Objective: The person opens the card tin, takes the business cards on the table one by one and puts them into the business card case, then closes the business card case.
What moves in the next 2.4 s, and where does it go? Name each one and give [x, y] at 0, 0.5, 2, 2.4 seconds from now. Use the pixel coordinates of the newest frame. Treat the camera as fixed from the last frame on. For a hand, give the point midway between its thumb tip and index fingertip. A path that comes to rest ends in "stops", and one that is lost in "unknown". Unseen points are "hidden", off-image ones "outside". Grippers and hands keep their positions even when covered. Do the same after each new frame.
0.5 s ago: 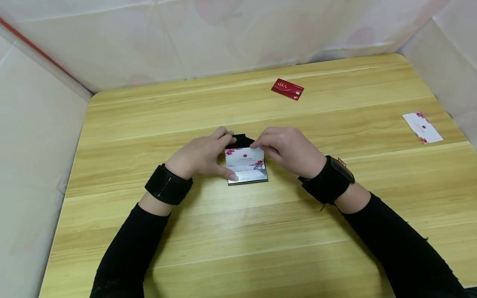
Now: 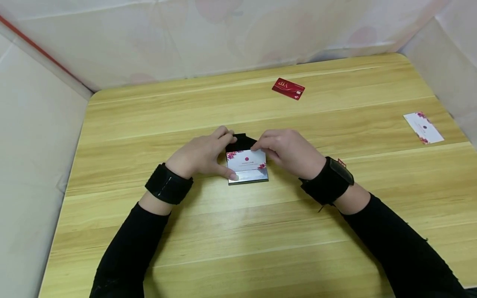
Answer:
right hand: [260, 151] [259, 152] [258, 163] [258, 165]

